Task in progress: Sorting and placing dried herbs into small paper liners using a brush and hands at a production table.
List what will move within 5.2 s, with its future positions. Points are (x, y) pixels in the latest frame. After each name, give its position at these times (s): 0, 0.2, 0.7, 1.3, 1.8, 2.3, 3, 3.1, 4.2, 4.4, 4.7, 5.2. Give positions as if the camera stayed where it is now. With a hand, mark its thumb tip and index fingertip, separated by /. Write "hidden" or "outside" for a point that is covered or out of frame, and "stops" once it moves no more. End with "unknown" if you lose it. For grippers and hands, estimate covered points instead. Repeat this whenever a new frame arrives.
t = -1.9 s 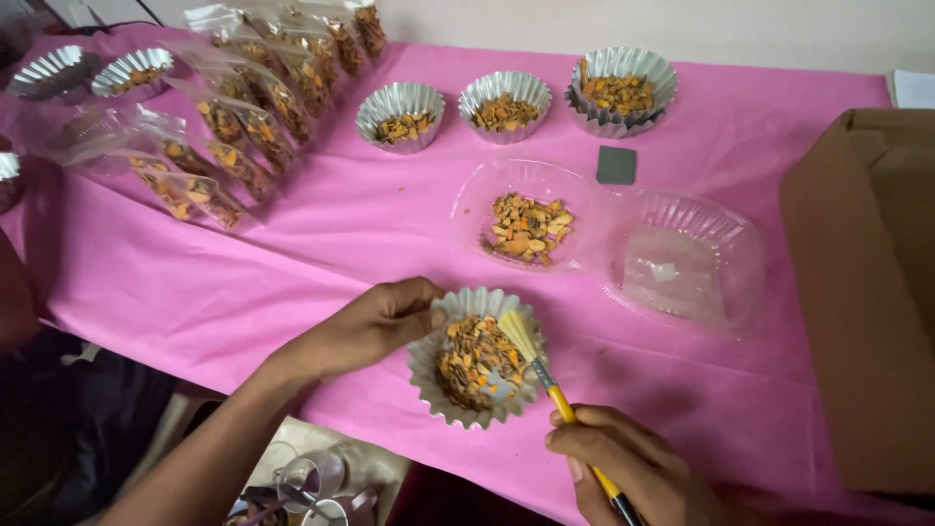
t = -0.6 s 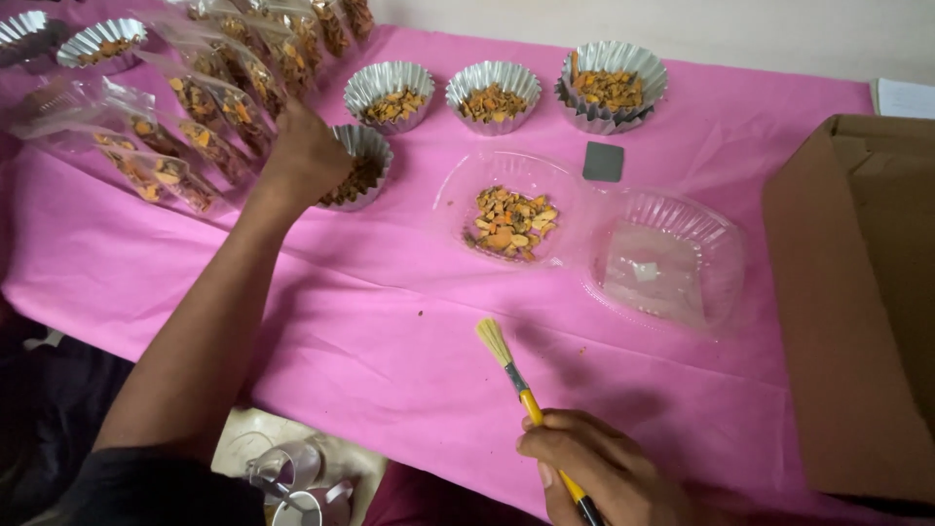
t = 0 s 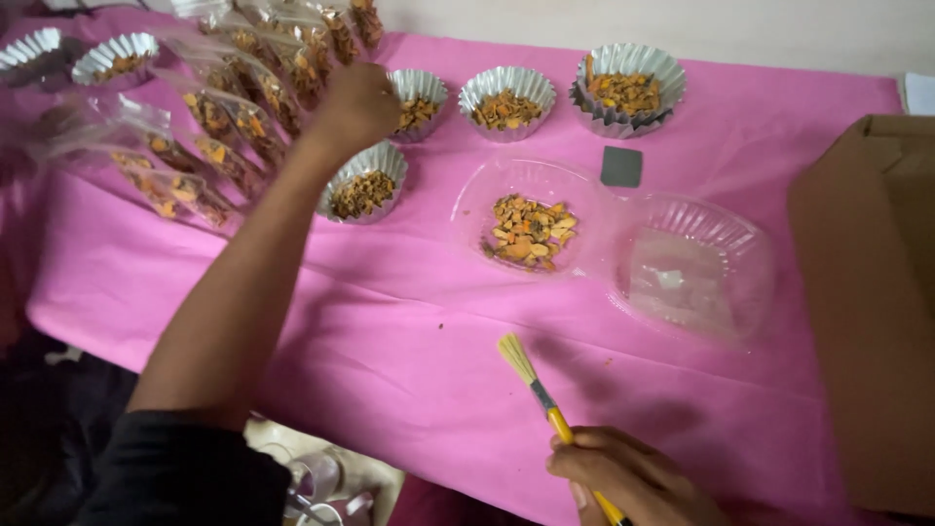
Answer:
yellow-handled paintbrush: (558, 421) (556, 422) (554, 425) (672, 452) (647, 394) (606, 398) (536, 412) (496, 425) (504, 400) (538, 412) (544, 413) (579, 385)
fluted metal tin of coarse herb pieces: (507, 102) (507, 102) (509, 99) (453, 336) (471, 373) stops
pale dried herb slice: hidden hidden hidden hidden hidden (448, 345) (450, 341) (437, 336) (442, 348) (443, 350) (448, 347) (489, 194)
left hand: (379, 115)/(392, 91) (460, 95)/(446, 100) (464, 102)/(458, 100) (387, 320)/(371, 351) (407, 397)/(439, 408) (443, 351)/(432, 374) (435, 342)/(421, 367) (433, 340)/(428, 362) (430, 366)/(431, 378) (430, 358)/(424, 380) (434, 354)/(433, 376) (473, 206)/(479, 217)
right hand: (590, 495)/(553, 467) (583, 493)/(554, 466) (580, 492)/(557, 463) (659, 506)/(643, 467) (656, 460)/(638, 427) (648, 450)/(627, 413) (574, 463)/(542, 420) (550, 473)/(520, 432) (527, 436)/(506, 393) (564, 452)/(543, 409) (570, 463)/(540, 416) (613, 421)/(598, 391)

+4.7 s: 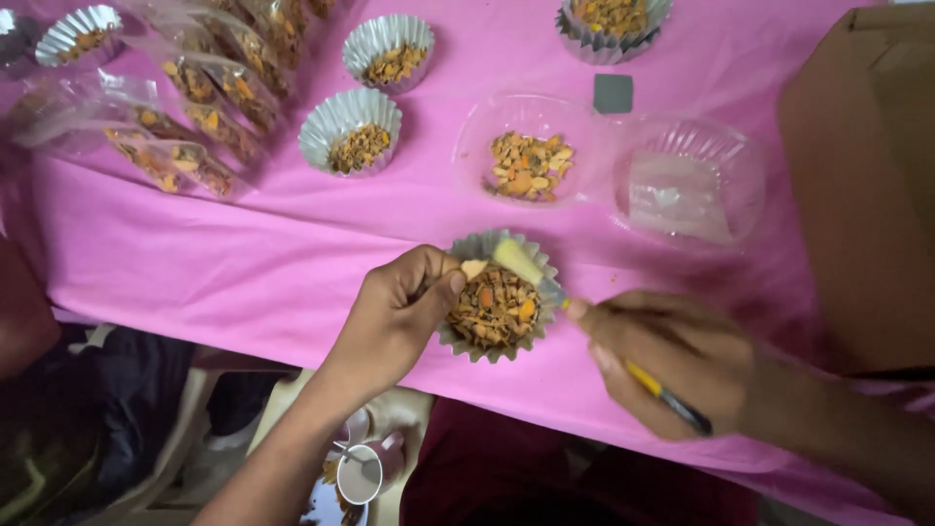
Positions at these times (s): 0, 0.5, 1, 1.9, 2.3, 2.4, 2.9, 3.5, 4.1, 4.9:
yellow-handled paintbrush: (571, 307) (599, 284) (610, 277) (572, 318) (582, 320) (562, 337) (520, 265) (529, 267) (542, 318) (584, 326)
pale dried herb slice: (473, 269) (495, 123) hidden hidden hidden hidden hidden hidden hidden hidden
orange dried herb slice: (486, 295) (486, 295) (486, 295) (483, 289) (484, 290) (487, 293) (505, 310) (506, 294) (503, 226) (500, 153)
left hand: (461, 276)/(462, 297) (480, 137)/(487, 147) (469, 276)/(463, 292) (473, 291)/(471, 309) (475, 292)/(470, 314) (477, 294)/(472, 316) (494, 308)/(492, 333) (489, 308)/(493, 318) (471, 275)/(465, 291) (485, 163)/(491, 173)
right hand: (597, 349)/(569, 305) (631, 312)/(617, 286) (637, 293)/(623, 276) (606, 339)/(584, 308) (612, 356)/(592, 320) (601, 364)/(582, 333) (517, 320)/(510, 298) (519, 306)/(512, 292) (577, 330)/(587, 345) (613, 345)/(587, 320)

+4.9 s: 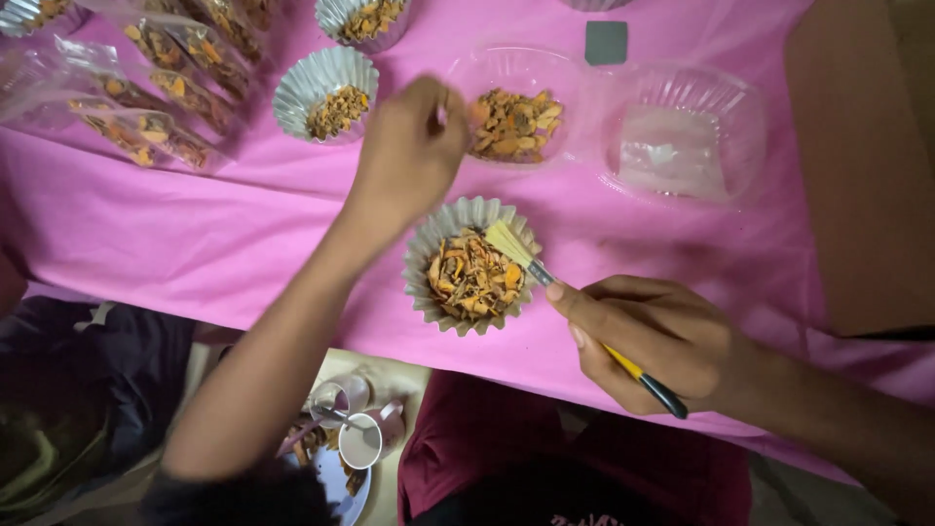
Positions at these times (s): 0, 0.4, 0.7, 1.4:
yellow-handled paintbrush: (558, 292) (620, 251) (589, 266) (558, 271)
left hand: (461, 124)/(467, 135) (436, 136)/(468, 119) (403, 275)/(422, 286) (450, 272)/(451, 285)
right hand: (590, 312)/(560, 286) (635, 261)/(620, 232) (607, 275)/(591, 250) (575, 286)/(563, 266)

